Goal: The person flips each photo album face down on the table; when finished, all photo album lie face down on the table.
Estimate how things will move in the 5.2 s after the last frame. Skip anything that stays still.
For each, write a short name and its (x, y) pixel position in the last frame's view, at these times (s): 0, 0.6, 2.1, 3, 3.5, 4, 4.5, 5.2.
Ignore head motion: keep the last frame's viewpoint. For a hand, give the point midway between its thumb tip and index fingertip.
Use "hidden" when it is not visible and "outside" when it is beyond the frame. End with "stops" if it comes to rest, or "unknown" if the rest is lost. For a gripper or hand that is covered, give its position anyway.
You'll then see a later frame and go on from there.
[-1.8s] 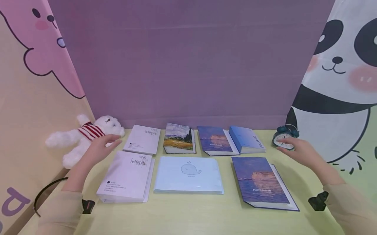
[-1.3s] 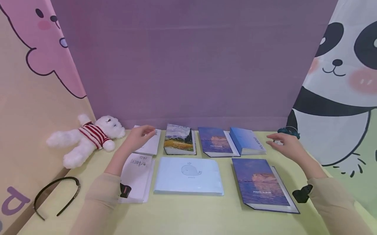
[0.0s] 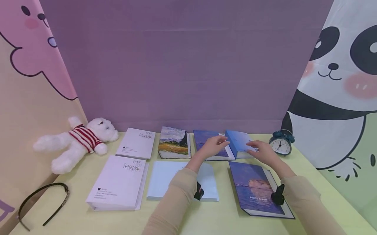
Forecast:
left hand: (234, 140) (241, 144) (240, 147) (238, 140) (243, 144) (248, 151) (246, 154) (245, 155)
right hand: (251, 147) (246, 148) (246, 149) (244, 138) (252, 137) (257, 135) (263, 140) (268, 146)

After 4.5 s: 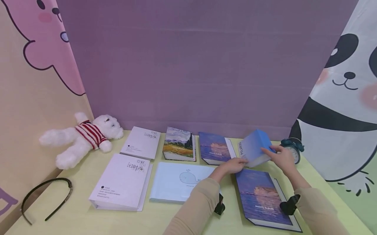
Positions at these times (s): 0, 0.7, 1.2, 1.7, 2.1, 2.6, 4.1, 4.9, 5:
left hand: (252, 160) (252, 161) (252, 160) (252, 159) (246, 150) (230, 145) (209, 149) stops
right hand: (271, 147) (276, 153) (273, 155) (273, 154) (264, 143) (245, 138) (217, 155) stops

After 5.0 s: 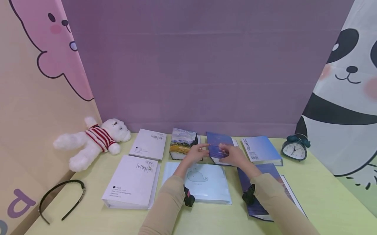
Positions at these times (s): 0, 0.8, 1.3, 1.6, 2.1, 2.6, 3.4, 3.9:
small purple seascape album: (223, 146) (218, 142) (216, 140) (217, 139) (215, 138) (220, 139) (226, 141) (225, 145)
left hand: (216, 146) (215, 145) (216, 142) (217, 141) (216, 136) (219, 140) (224, 149) (219, 153)
right hand: (225, 151) (222, 145) (223, 142) (224, 141) (226, 135) (228, 134) (239, 137) (244, 144)

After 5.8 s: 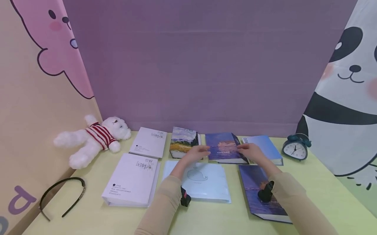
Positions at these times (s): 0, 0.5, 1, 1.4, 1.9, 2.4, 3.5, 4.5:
left hand: (216, 148) (204, 140) (188, 139) (181, 141) (179, 145) (181, 149) (178, 142) (179, 140)
right hand: (243, 147) (227, 139) (211, 142) (204, 144) (200, 149) (201, 152) (191, 148) (191, 141)

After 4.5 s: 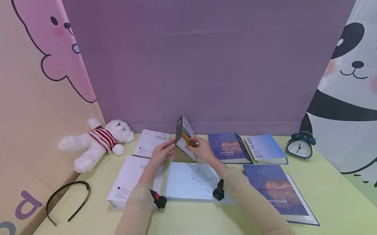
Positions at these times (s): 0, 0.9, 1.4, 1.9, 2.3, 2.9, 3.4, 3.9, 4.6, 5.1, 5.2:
wheat field painting album: (186, 138) (185, 138) (188, 138) (192, 140) (191, 141) (191, 143) stops
left hand: (182, 141) (185, 141) (190, 146) (190, 150) (190, 151) (187, 151) (187, 150) (187, 150) (186, 147) (174, 142) (171, 140)
right hand: (194, 142) (193, 135) (196, 136) (203, 138) (206, 140) (208, 145) (208, 147) (207, 147) (207, 144) (196, 141) (193, 142)

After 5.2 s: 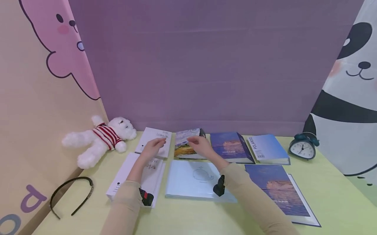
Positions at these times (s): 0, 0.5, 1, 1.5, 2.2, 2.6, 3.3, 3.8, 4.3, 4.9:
small white album with lettering: (154, 142) (154, 142) (154, 142) (155, 142) (158, 141) (158, 140) (157, 137) (156, 136) (154, 135) (152, 134)
left hand: (173, 139) (154, 137) (150, 141) (149, 141) (151, 140) (152, 139) (147, 133) (148, 133) (150, 134) (150, 130)
right hand: (195, 140) (182, 142) (170, 148) (170, 150) (171, 148) (171, 147) (170, 146) (166, 143) (163, 140) (163, 134)

